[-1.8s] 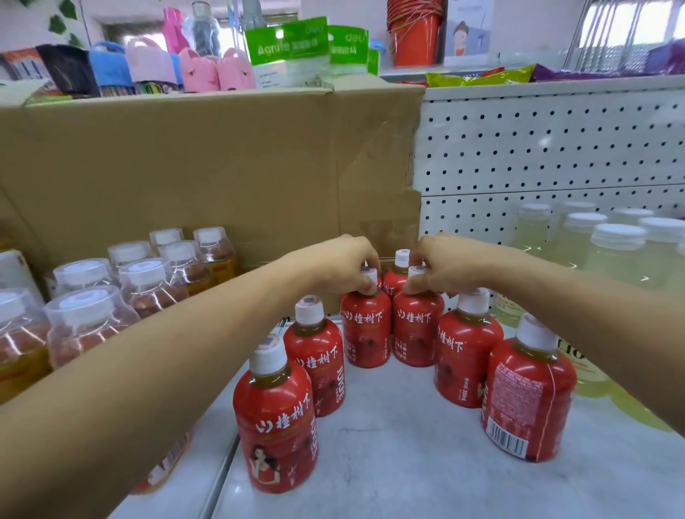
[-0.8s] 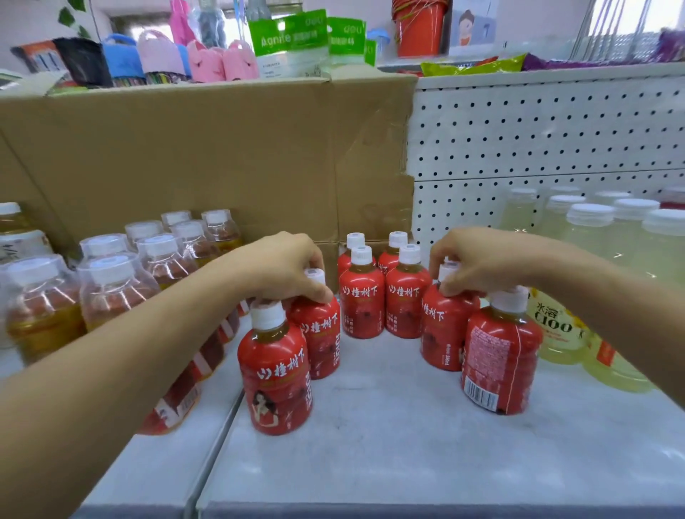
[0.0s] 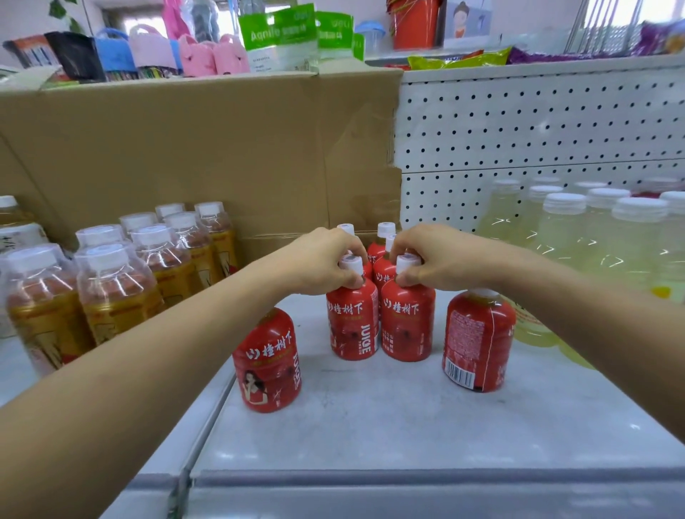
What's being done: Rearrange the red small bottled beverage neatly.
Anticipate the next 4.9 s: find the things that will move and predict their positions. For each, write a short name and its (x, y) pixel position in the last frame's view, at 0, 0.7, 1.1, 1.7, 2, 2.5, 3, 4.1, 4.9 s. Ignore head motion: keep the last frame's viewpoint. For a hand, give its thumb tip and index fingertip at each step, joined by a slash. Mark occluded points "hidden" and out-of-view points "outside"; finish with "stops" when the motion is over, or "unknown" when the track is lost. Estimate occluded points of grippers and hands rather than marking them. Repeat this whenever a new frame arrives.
small red juice bottle: (352, 315) (351, 315) (351, 313) (353, 288) stops
small red juice bottle: (267, 358) (267, 358) (267, 358) (267, 358) (275, 351) (346, 361) (349, 356) (354, 338) (435, 357)
small red juice bottle: (477, 338) (477, 338) (477, 338) (477, 338) (475, 339) (457, 363) (449, 368) (428, 353) (519, 343)
yellow C100 drink bottle: (549, 262) (549, 262) (549, 262) (549, 262) (549, 262) (549, 262) (549, 262) (549, 262) (562, 278)
left hand: (364, 278)/(368, 258) (364, 278)/(363, 257) (369, 277)/(349, 264) (338, 268)/(324, 241) (298, 296)/(293, 293) (377, 306)/(371, 298) (379, 303)/(374, 295) (387, 379)/(337, 312) (612, 191)/(554, 168)
right hand: (394, 277)/(394, 263) (399, 280)/(404, 265) (397, 279)/(399, 262) (419, 283)/(419, 257) (463, 296)/(459, 280) (442, 312)/(450, 315) (431, 313)/(431, 305) (404, 392)/(441, 333) outside/(682, 160)

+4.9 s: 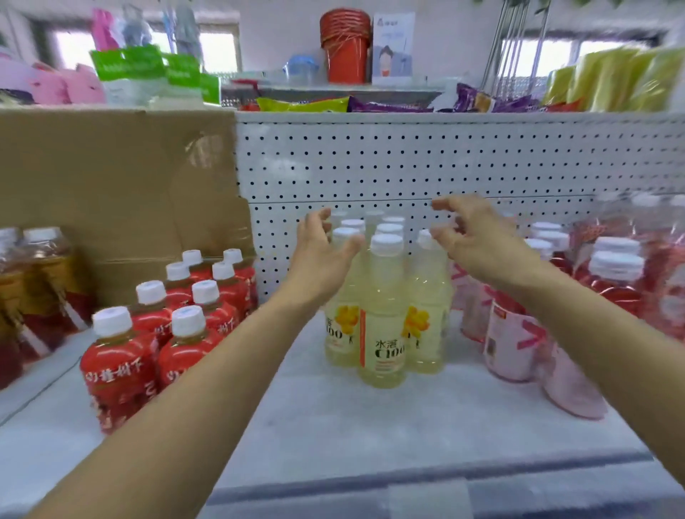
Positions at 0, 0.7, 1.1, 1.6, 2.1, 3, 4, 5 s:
yellow C100 drink bottle: (383, 316) (383, 316) (383, 320) (383, 319) (309, 313) (302, 319) stops
yellow C100 drink bottle: (344, 305) (308, 326) (266, 334) stops
yellow C100 drink bottle: (352, 225) (352, 225) (352, 225) (352, 225) (352, 225) (340, 286) (344, 283) (361, 273)
yellow C100 drink bottle: (390, 230) (390, 230) (390, 230) (390, 230) (390, 230) (425, 294) stops
yellow C100 drink bottle: (394, 220) (394, 220) (394, 220) (394, 220) (394, 220) (394, 220) (385, 281) (382, 248)
left hand: (362, 229)/(334, 207) (317, 258)/(317, 251) (350, 250)/(342, 242) (348, 237)/(340, 222) (278, 233)/(278, 237) (353, 244)/(344, 231) (356, 247)/(345, 223) (329, 259)/(315, 234)
right hand: (432, 224)/(427, 205) (403, 250)/(393, 217) (370, 277)/(359, 255) (364, 267)/(361, 243) (283, 258)/(288, 235) (414, 249)/(424, 233) (365, 246)/(381, 226) (416, 249)/(411, 235)

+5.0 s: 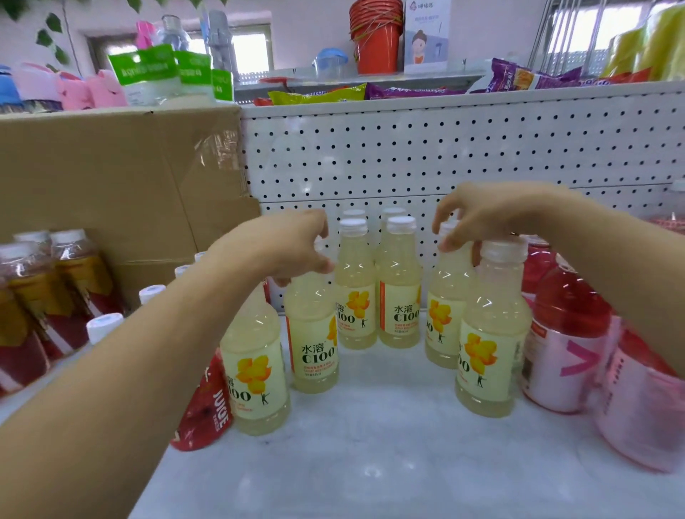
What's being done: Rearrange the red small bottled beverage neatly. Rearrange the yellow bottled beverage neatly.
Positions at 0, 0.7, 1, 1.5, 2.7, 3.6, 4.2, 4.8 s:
yellow C100 drink bottle: (311, 326) (342, 318) (341, 310) (342, 307) (351, 303) (359, 291) stops
yellow C100 drink bottle: (254, 362) (254, 362) (254, 362) (254, 362) (254, 362) (253, 353) (321, 345) (349, 332)
yellow C100 drink bottle: (492, 335) (492, 335) (492, 335) (492, 335) (492, 335) (496, 335) (426, 346) (420, 338)
yellow C100 drink bottle: (448, 305) (404, 325) (404, 317) (406, 310) (409, 308) (394, 334) stops
left hand: (336, 263)/(323, 235) (366, 280)/(333, 240) (375, 348)/(330, 291) (376, 353)/(331, 297) (382, 363)/(339, 317) (274, 271)/(254, 264) (360, 397)/(317, 330) (387, 406)/(348, 352)
right hand: (437, 252)/(432, 235) (386, 251)/(382, 235) (367, 306)/(422, 245) (376, 351)/(412, 306) (387, 355)/(418, 320) (468, 264)/(502, 243) (388, 399)/(432, 333) (391, 405)/(422, 354)

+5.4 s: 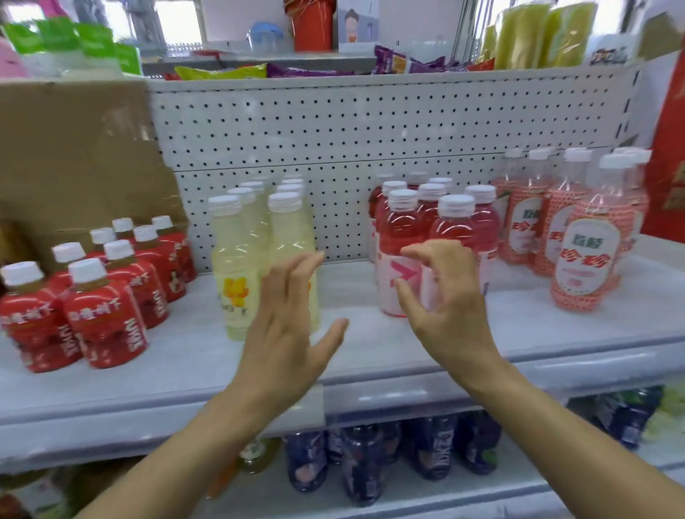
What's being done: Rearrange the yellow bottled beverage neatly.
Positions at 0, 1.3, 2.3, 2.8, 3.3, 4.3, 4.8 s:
pink vitamin water bottle: (400, 255) (355, 282) (355, 270) stops
pink vitamin water bottle: (483, 235) (483, 235) (483, 235) (483, 235) (483, 235) (489, 233) (458, 238)
pink vitamin water bottle: (429, 212) (429, 212) (429, 212) (432, 232) (398, 224) (411, 182) (411, 182)
pink vitamin water bottle: (387, 209) (387, 209) (353, 239) (354, 239) (354, 239) (366, 233) (425, 237)
pink vitamin water bottle: (442, 184) (442, 184) (462, 219) (463, 215) (444, 213) (464, 191) (464, 191)
left hand: (342, 319)/(317, 255) (366, 218)/(350, 194) (352, 208)/(348, 197) (437, 208)/(425, 201) (405, 200)/(384, 194) (361, 206)/(353, 194) (415, 206)/(411, 193)
right hand: (401, 280)/(408, 249) (500, 215)/(551, 161) (466, 193)/(453, 193) (454, 193)/(444, 185) (429, 193)/(415, 187) (483, 206)/(471, 199) (430, 196)/(456, 192)

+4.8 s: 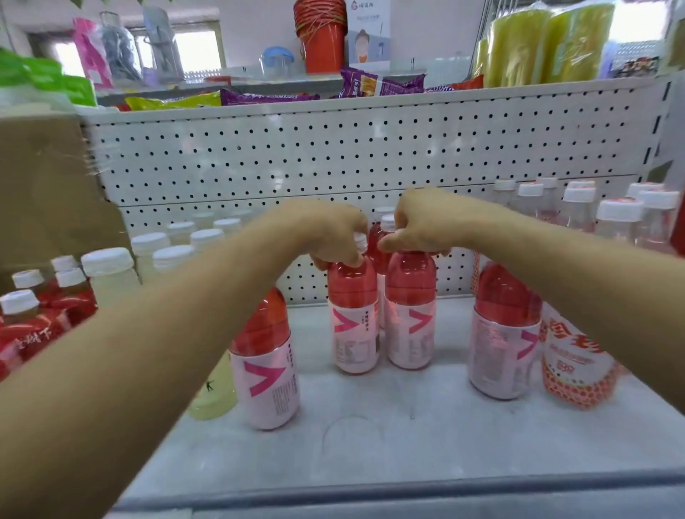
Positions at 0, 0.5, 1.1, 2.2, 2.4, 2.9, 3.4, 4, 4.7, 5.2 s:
pink vitamin water bottle: (263, 358) (263, 358) (263, 358) (284, 334) (342, 327) (348, 317) (351, 312) (357, 319) stops
pink vitamin water bottle: (505, 326) (505, 326) (505, 326) (491, 328) (442, 330) (423, 318) (425, 323) (436, 311) stops
pink vitamin water bottle: (411, 302) (409, 297) (407, 294) (399, 290) stops
pink vitamin water bottle: (353, 307) (355, 298) (353, 295) (363, 257) stops
lychee soda bottle: (586, 332) (586, 332) (586, 332) (586, 332) (586, 332) (586, 332) (586, 332) (634, 311) (517, 286) (621, 279)
lychee soda bottle: (646, 288) (646, 288) (646, 288) (646, 288) (646, 288) (646, 288) (646, 288) (646, 288) outside outside
left hand: (361, 256)/(363, 237) (383, 351)/(346, 291) (381, 356)/(342, 305) (326, 356)/(268, 314) (379, 367)/(330, 312) (381, 383)/(339, 329) (381, 380)/(336, 325) (656, 359)/(572, 265) (514, 288)/(456, 244) (630, 210)/(582, 157)
right hand: (382, 244)/(414, 240) (382, 334)/(413, 292) (390, 349)/(415, 306) (461, 291)/(497, 256) (408, 308)/(451, 266) (401, 398)/(427, 342) (400, 396)/(428, 346) outside (667, 305)/outside outside

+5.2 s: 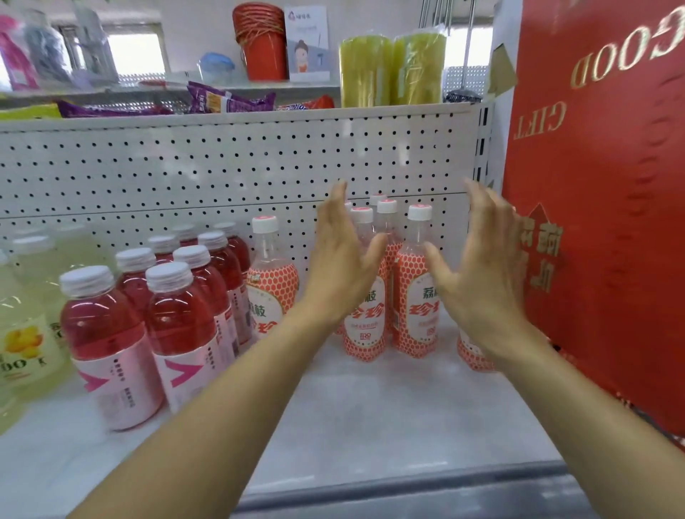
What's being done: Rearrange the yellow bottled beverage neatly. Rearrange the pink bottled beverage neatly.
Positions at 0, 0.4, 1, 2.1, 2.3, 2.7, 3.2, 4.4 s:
lychee soda bottle: (272, 289) (272, 289) (272, 289) (272, 289) (272, 289) (272, 289) (272, 289) (275, 306)
lychee soda bottle: (476, 337) (476, 337) (476, 337) (476, 337) (476, 337) (476, 337) (476, 337) (489, 295)
lychee soda bottle: (364, 300) (340, 298) (311, 295) (309, 295) (317, 292) (343, 301) (348, 293) (349, 296)
lychee soda bottle: (416, 289) (422, 289) (438, 288) (439, 283) (433, 281) (399, 301) (399, 294) (398, 294)
lychee soda bottle: (390, 257) (390, 257) (378, 265) stops
left hand: (386, 233)/(346, 182) (359, 227)/(349, 219) (345, 208)/(334, 187) (320, 238)/(314, 221) (337, 232)/(334, 220) (359, 233)/(357, 210) (369, 348)/(343, 302) (283, 244)/(270, 248)
right hand: (426, 242)/(471, 181) (408, 225)/(415, 213) (374, 195)/(384, 186) (427, 215)/(432, 197) (428, 224)/(422, 223) (386, 232)/(382, 224) (379, 347)/(400, 305) (461, 288)/(503, 260)

